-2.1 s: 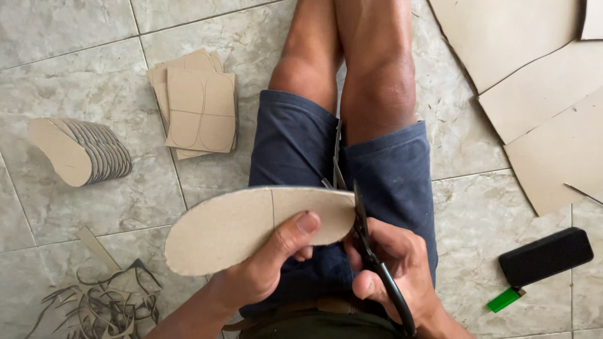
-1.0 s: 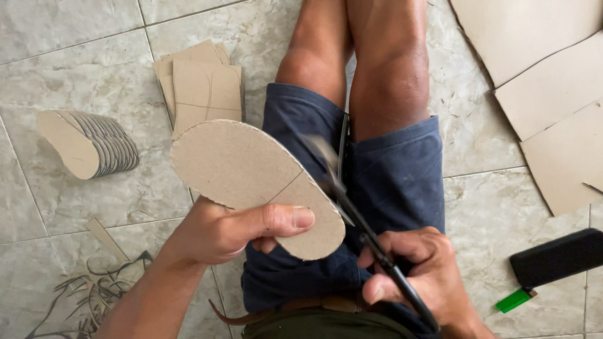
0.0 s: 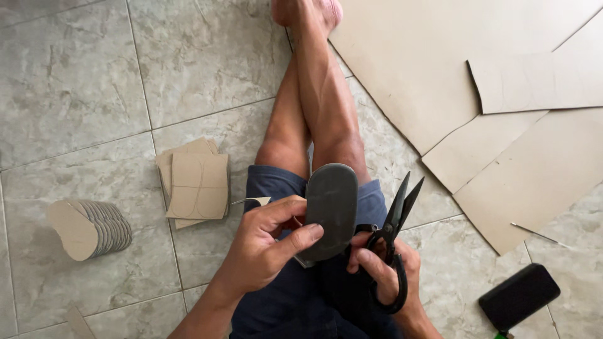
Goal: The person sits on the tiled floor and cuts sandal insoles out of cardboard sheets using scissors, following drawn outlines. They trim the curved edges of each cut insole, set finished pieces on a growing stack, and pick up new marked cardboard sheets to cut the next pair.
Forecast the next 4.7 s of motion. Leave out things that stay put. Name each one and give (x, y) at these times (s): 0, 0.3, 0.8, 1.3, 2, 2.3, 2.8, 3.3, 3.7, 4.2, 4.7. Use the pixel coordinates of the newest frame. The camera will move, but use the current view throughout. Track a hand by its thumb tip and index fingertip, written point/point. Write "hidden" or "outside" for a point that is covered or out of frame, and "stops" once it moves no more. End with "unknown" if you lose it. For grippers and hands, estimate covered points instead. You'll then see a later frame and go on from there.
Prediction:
black scissors: (389, 235) (406, 227) (382, 248) (379, 259) (387, 268) (391, 270) (390, 273) (387, 279) (418, 295) (402, 275) (410, 284)
cardboard insole with dark backing: (330, 212) (327, 198) (330, 227) (334, 239) (343, 246) (344, 252) (349, 259) (337, 259) (347, 289) (355, 259) (355, 270)
left hand: (318, 233)/(322, 221) (317, 215)/(323, 206) (318, 241)/(329, 226) (323, 255)/(332, 232) (315, 240)/(338, 235) (308, 244)/(335, 238) (343, 276)/(347, 253) (337, 269)/(337, 243) (357, 310)/(378, 307) (318, 267)/(340, 246) (333, 281)/(338, 259)
right hand: (362, 250)/(356, 239) (383, 240)/(368, 224) (358, 263)/(350, 253) (357, 273)/(349, 272) (355, 278)/(354, 277) (359, 278)/(359, 271) (360, 284)/(360, 284) (362, 291)/(360, 284) (392, 323)/(375, 309) (372, 290)/(367, 287) (376, 296)/(370, 282)

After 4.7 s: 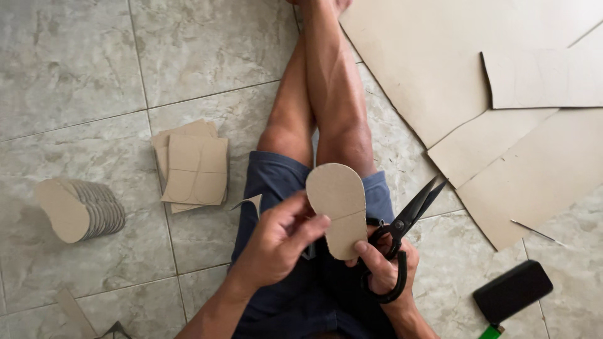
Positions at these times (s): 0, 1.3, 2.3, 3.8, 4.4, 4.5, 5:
black scissors: (398, 232) (386, 228) (361, 270) (348, 280) (353, 260) (342, 257) (349, 265)
cardboard insole with dark backing: (339, 210) (459, 142) stops
cardboard piece with one insole outline: hidden (306, 196) (317, 257) (272, 286) (263, 233) (254, 231) (255, 235)
left hand: (314, 218)/(322, 198) (298, 185)/(294, 154) (313, 218)/(317, 232) (301, 252)/(301, 262) (322, 248)/(325, 243) (305, 228)/(314, 237) (295, 228)/(306, 236)
right hand: (361, 243)/(357, 231) (378, 237)/(370, 244) (327, 268)/(332, 246) (329, 294)/(328, 270) (333, 280)/(326, 254) (325, 281)/(321, 254) (334, 292)/(323, 257)

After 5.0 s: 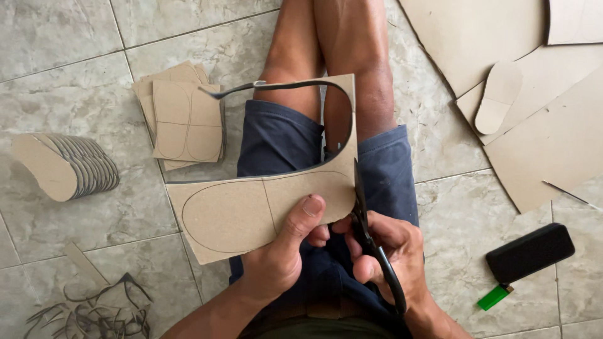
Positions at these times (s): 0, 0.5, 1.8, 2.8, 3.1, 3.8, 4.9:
black scissors: (368, 237) (366, 243) (363, 251) (376, 268) (384, 278) (368, 255) (366, 253)
cardboard piece with one insole outline: (269, 209) (267, 201) (283, 171) (314, 215) (319, 214) (323, 246) (297, 261)
thin curved cardboard offcut strip: hidden hidden (414, 184) (396, 148) (426, 142) (410, 163) (400, 168)
left hand: (313, 202)/(323, 209) (312, 204)/(315, 214) (292, 180)/(297, 185) (316, 220)/(328, 225) (311, 202)/(319, 214) (314, 216)/(327, 219) (309, 232)/(321, 239)
right hand: (355, 268)/(339, 227) (359, 271)/(339, 230) (360, 280)/(343, 242) (343, 265)/(345, 244) (346, 259)/(359, 254) (342, 256)/(345, 243) (340, 268)/(344, 253)

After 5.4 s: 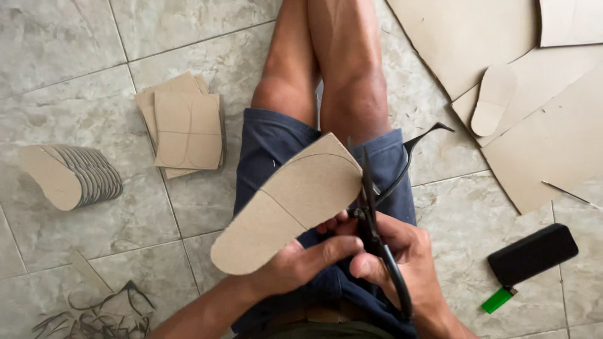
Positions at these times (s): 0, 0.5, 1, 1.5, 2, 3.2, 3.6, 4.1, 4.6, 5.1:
black scissors: (375, 237) (368, 251) (367, 245) (362, 250) (361, 253) (395, 231) (390, 219) (392, 204) (412, 208) outside
cardboard piece with one insole outline: (287, 205) (273, 219) (266, 210) (261, 213) (266, 215) (334, 221) (314, 186) (333, 193) (357, 211) (582, 182)
thin curved cardboard offcut strip: (400, 174) (399, 199) (384, 203) (369, 209) (353, 214) (346, 128) stops
left hand: (336, 229)/(336, 217) (302, 210)/(317, 213) (302, 211)/(309, 215) (298, 222)/(303, 219) (303, 235)/(310, 224) (313, 204)/(324, 167) (295, 202)/(308, 183) (316, 203)/(328, 192) (333, 222)/(348, 207) (356, 195)/(359, 149)
right hand: (356, 265)/(346, 235) (357, 280)/(338, 236) (359, 283)/(344, 249) (360, 286)/(344, 251) (364, 292)/(347, 258) (353, 270)/(348, 244) (362, 238)/(356, 229) (372, 218)/(372, 224) (409, 220)/(379, 228) (574, 247)/(564, 252)

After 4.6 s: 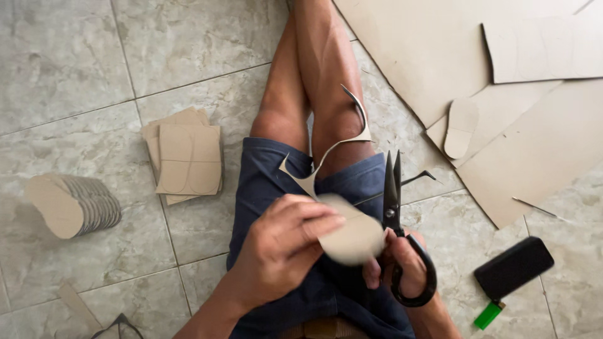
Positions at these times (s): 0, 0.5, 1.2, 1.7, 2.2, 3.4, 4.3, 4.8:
black scissors: (395, 224) (602, 271) (415, 190) (353, 188) (354, 189) (327, 222) (330, 238) (336, 250)
cardboard piece with one insole outline: (347, 231) (538, 197) (461, 129) stops
thin curved cardboard offcut strip: (325, 155) (325, 155) (335, 169) hidden hidden (135, 288) stops
cardboard sheet with two insole outlines: (189, 160) (189, 160) (189, 160) (189, 160) (187, 157) (253, 129) (274, 150) (287, 177)
left hand: (325, 236)/(337, 221) (344, 214)/(345, 172) (294, 189)/(294, 178) (149, 290)/(130, 266) (174, 172)/(138, 152) (270, 172)/(282, 188) (285, 201)/(291, 218) (283, 211)/(291, 215)
right hand: (393, 236)/(367, 244) (534, 253)/(527, 258) (389, 197)/(408, 187) (321, 209)/(338, 171) (334, 211)/(344, 188) (326, 241)/(307, 223) (312, 265)/(322, 241) (313, 256)/(321, 246)

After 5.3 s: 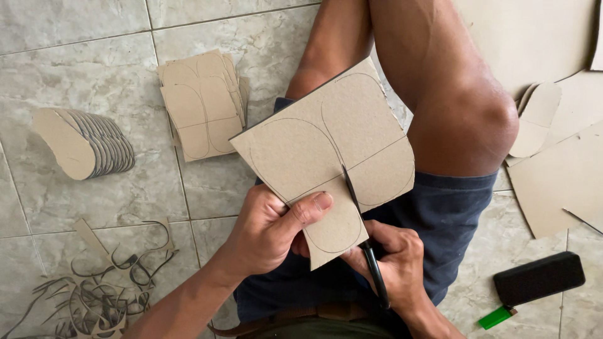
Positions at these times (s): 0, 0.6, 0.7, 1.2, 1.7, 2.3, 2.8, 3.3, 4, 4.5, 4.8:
black scissors: (366, 241) (374, 239) (374, 235) (375, 241) (372, 244) (376, 243) (374, 248) (382, 251) (380, 246) (389, 255) (388, 254)
cardboard sheet with two insole outlines: (328, 158) (336, 169) (337, 174) (341, 182) (342, 206) (338, 221) (322, 237) (313, 252) (289, 229) (289, 225) (287, 211)
left hand: (321, 202)/(332, 208) (326, 192)/(329, 214) (330, 201)/(333, 221) (314, 180)/(311, 204) (323, 198)/(326, 212) (330, 207)/(335, 214) (327, 212)/(334, 218) (338, 223)/(334, 238) (335, 190)/(337, 170) (345, 219)/(357, 224) (340, 212)/(353, 218)
right hand: (339, 245)/(348, 233) (350, 243)/(353, 223) (348, 240)/(353, 226) (349, 246)/(359, 243) (361, 249)/(367, 242) (356, 251)/(365, 247) (354, 261)/(354, 247) (362, 263)/(361, 245) (356, 262)/(359, 250) (381, 280)/(361, 241) (376, 281)/(355, 237)

